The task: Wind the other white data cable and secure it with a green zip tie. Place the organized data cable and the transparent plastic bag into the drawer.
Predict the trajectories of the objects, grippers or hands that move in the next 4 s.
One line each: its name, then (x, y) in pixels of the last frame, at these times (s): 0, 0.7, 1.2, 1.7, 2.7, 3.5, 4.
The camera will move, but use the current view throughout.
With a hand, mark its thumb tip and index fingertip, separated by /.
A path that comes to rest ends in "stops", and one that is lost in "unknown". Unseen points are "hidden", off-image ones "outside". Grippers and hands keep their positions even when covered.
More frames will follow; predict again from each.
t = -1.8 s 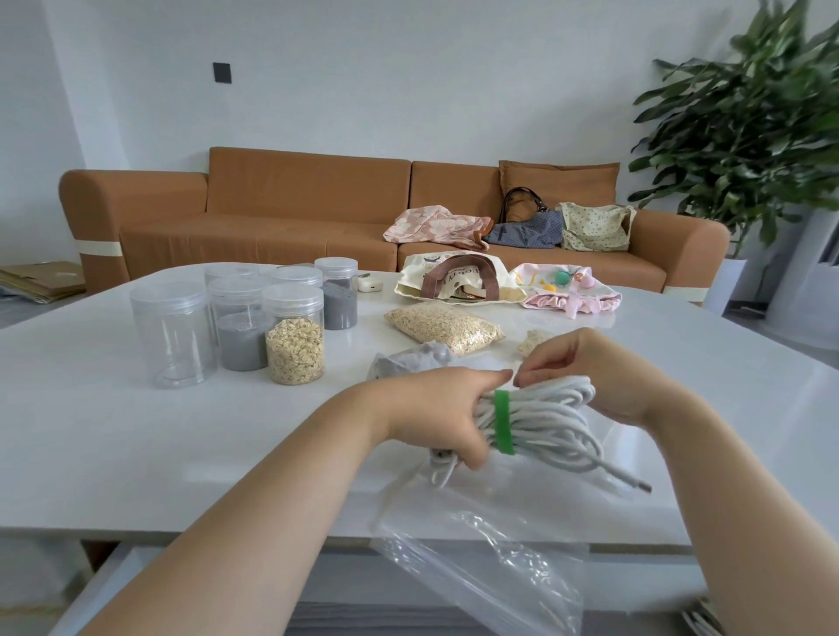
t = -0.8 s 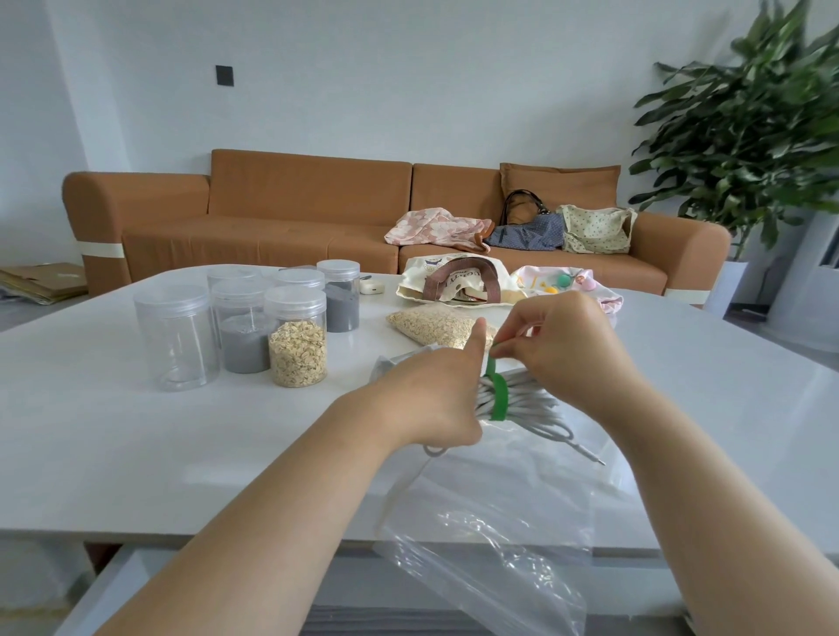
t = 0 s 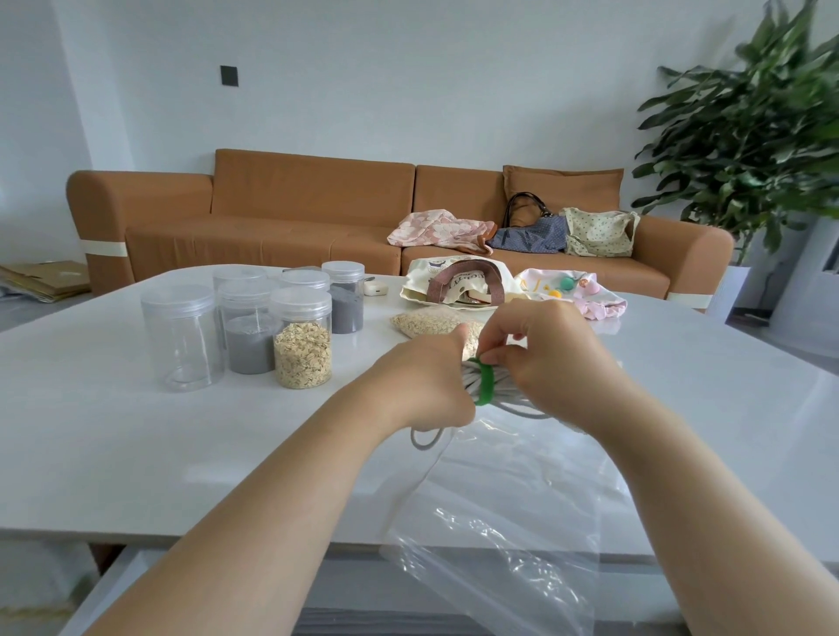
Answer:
white cable bundle with green tie: (493, 387) (463, 384) (473, 383) (494, 374) (613, 563) outside outside
left hand: (451, 399)/(474, 328) (451, 415)/(457, 377) (472, 421)/(452, 315) (508, 434)/(485, 311) outside/(666, 632) outside outside
right hand: (490, 357)/(482, 360) (463, 405)/(455, 364) (479, 400)/(458, 338) (507, 416)/(490, 359) outside outside outside/(646, 631)

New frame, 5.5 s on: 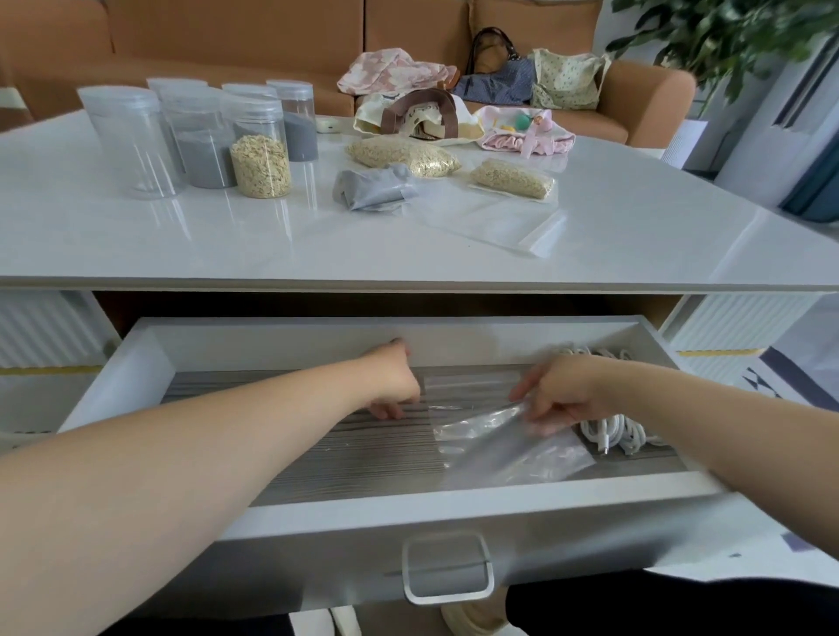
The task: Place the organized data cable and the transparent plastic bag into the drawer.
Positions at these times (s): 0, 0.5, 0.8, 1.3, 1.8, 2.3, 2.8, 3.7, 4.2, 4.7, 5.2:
clear zip bag: (505, 433) (478, 436) stops
frosted translucent zip bag: (496, 223) (496, 223) (496, 223) (496, 223) (496, 223) (496, 223) (497, 228) (467, 189) (455, 126) (460, 133) (458, 148)
left hand: (414, 392)/(410, 358) (450, 460)/(456, 383) (458, 410)/(458, 373) (475, 271)/(475, 288) (446, 195)/(448, 186) (436, 171)/(414, 173) (453, 233)/(458, 174) (460, 152)/(405, 120) (410, 113)/(407, 108) (432, 128)/(427, 130) (446, 175)/(445, 167)
right hand: (533, 421)/(504, 406) (513, 462)/(489, 383) (495, 414)/(479, 369) (512, 252)/(502, 264) (492, 187)/(497, 185) (474, 198)/(494, 181) (479, 205)/(509, 198) (510, 181)/(505, 167) (503, 132)/(498, 133) (491, 144)/(486, 138) (504, 155)/(488, 159)

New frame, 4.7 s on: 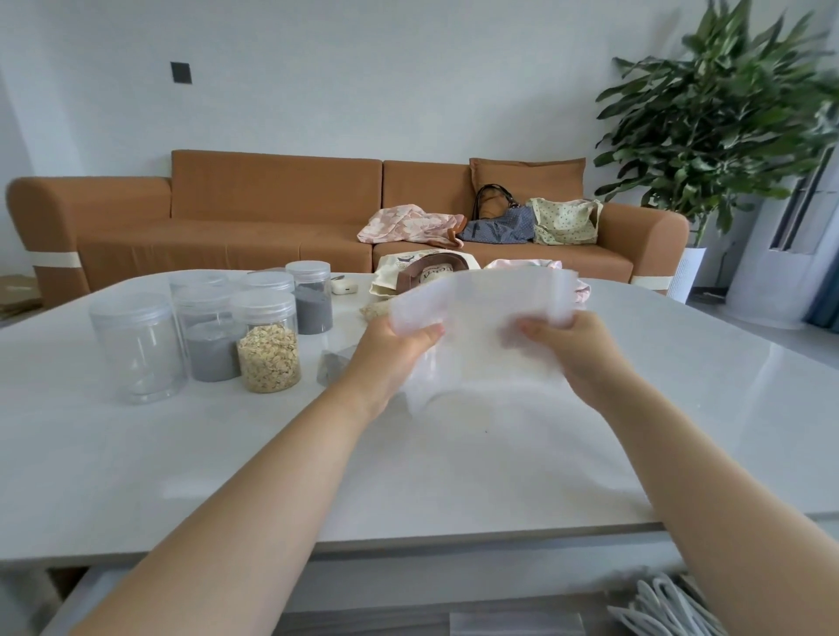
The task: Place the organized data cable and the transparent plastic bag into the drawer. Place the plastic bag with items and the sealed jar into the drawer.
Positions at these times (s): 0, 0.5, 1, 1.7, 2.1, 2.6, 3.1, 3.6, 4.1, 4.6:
frosted translucent zip bag: (482, 334) (482, 346) (520, 475) (506, 597) (514, 626) outside outside outside (532, 634) (532, 634)
left hand: (451, 325)/(445, 320) (470, 384)/(468, 367) outside/(546, 600) (497, 618)/outside outside outside outside outside (488, 553)/(483, 578) (423, 418)/(439, 404)
right hand: (515, 330)/(509, 327) (532, 349)/(515, 353) (604, 497)/(585, 511) (583, 599)/(605, 604) outside outside outside outside/(534, 618) (545, 566)/(560, 590) (507, 432)/(498, 439)

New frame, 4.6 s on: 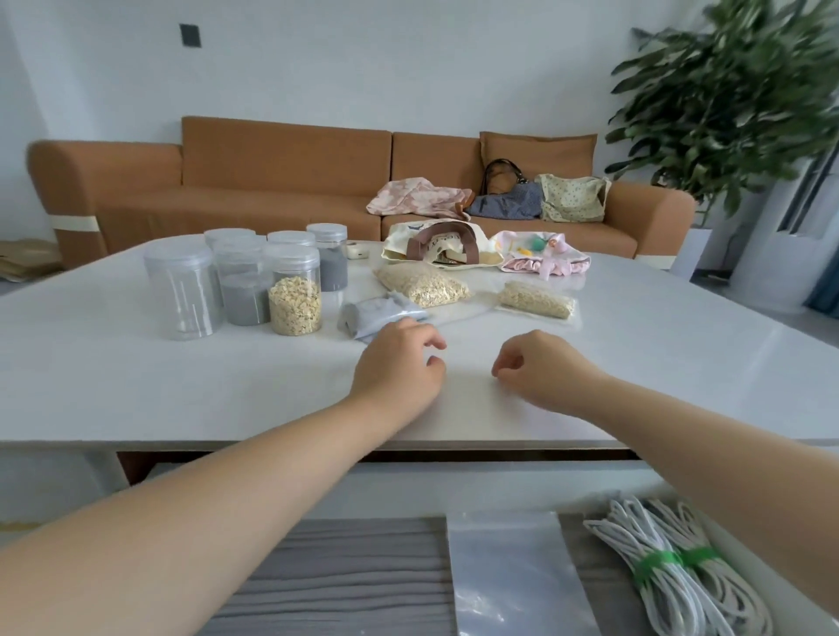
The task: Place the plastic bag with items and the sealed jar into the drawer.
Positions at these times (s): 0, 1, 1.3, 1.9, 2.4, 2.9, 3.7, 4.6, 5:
large bag of oats: (423, 283) (423, 283) (423, 283) (420, 282) (429, 284) (448, 275) (518, 448) (540, 591) (534, 616)
left hand: (431, 353)/(445, 343) (415, 305)/(429, 279) (424, 306)/(415, 304) (394, 296)/(388, 296) (394, 301)/(395, 293) (416, 276)/(419, 268) (525, 441)/(509, 389) (512, 541)/(514, 544) (500, 565)/(504, 564)
right hand: (502, 367)/(494, 375) (507, 294)/(532, 284) (512, 286)/(523, 292) (450, 271)/(456, 256) (425, 277)/(433, 274) (452, 288)/(458, 273) (549, 453)/(540, 423) (569, 569)/(556, 553) (556, 579)/(562, 573)

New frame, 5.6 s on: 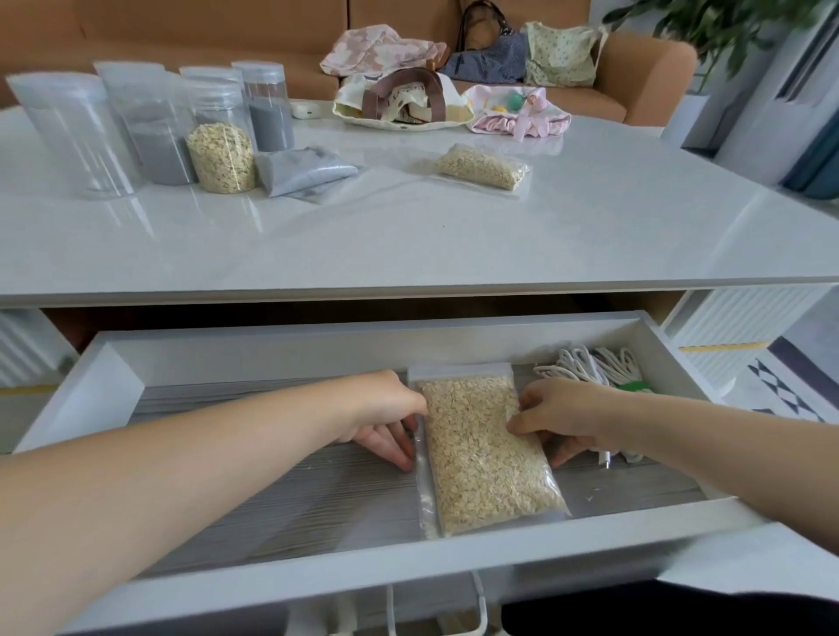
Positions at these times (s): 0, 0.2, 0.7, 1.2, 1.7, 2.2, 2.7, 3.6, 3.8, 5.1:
large bag of oats: (485, 450) (486, 450) (508, 447) (511, 451) (499, 465) stops
small bag of oats: (482, 167) (482, 167) (482, 167) (482, 167) (482, 167) (482, 167) (475, 166) (473, 215) (474, 229) (432, 293)
bag of gray powder: (305, 172) (305, 172) (305, 172) (305, 172) (305, 172) (305, 172) (302, 175) (363, 211) (349, 229) (369, 423)
left hand: (419, 415)/(412, 432) (429, 424)/(420, 438) (457, 434)/(467, 441) (436, 397)/(453, 411) (433, 304)/(451, 322) (377, 190)/(396, 188) (348, 167)/(333, 156) (382, 187)/(355, 200) (382, 209)/(341, 216) (393, 419)/(388, 398)
right hand: (505, 432)/(508, 422) (503, 435)/(506, 418) (531, 414)/(532, 415) (515, 405)/(506, 360) (500, 294)/(489, 312) (462, 196)/(452, 183) (480, 157)/(487, 164) (465, 193)/(495, 219) (450, 211)/(489, 232) (426, 297)/(450, 273)

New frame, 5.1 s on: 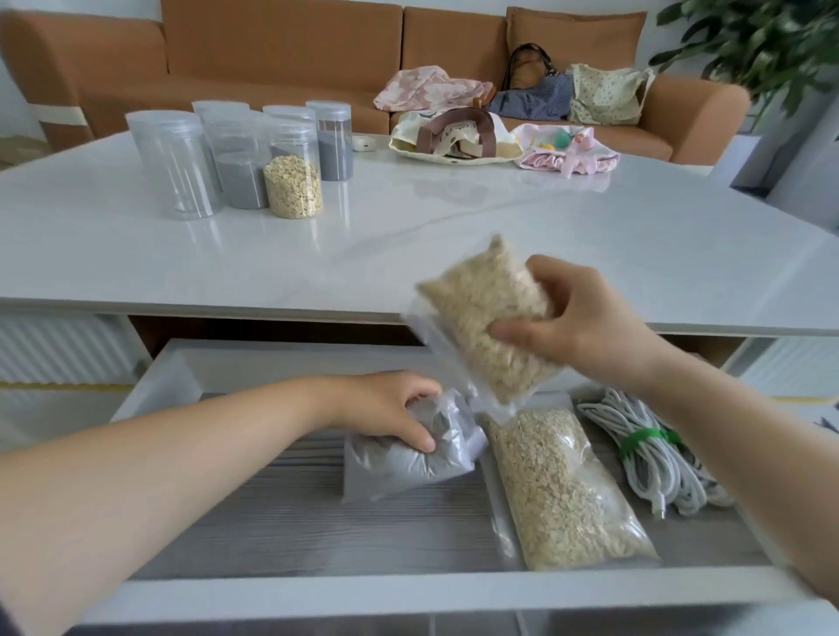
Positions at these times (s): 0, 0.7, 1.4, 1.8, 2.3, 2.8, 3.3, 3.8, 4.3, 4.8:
small bag of oats: (488, 325) (427, 385) (414, 422) (413, 420) (413, 420) (413, 420) (399, 433) (421, 442) (428, 436) (428, 436)
bag of gray powder: (414, 449) (435, 519) (436, 520) (418, 515) (431, 502) (445, 520) (452, 526) (452, 526) (452, 526) hidden
left hand: (438, 446)/(434, 425) (441, 549)/(446, 489) (397, 515)/(350, 496) (383, 494)/(362, 504) (407, 473)/(393, 489) (411, 482)/(367, 494) (383, 398)/(355, 423) (403, 407)/(373, 429) (380, 296)/(368, 323) (255, 146)/(275, 156)
right hand: (484, 329)/(508, 307) (419, 398)/(434, 362) (436, 431)/(464, 442) (428, 528)/(455, 513) (437, 469)/(468, 472) (436, 488)/(483, 476) (409, 455)/(432, 409) (437, 446)/(445, 406) (428, 299)/(450, 320) (356, 177)/(359, 157)

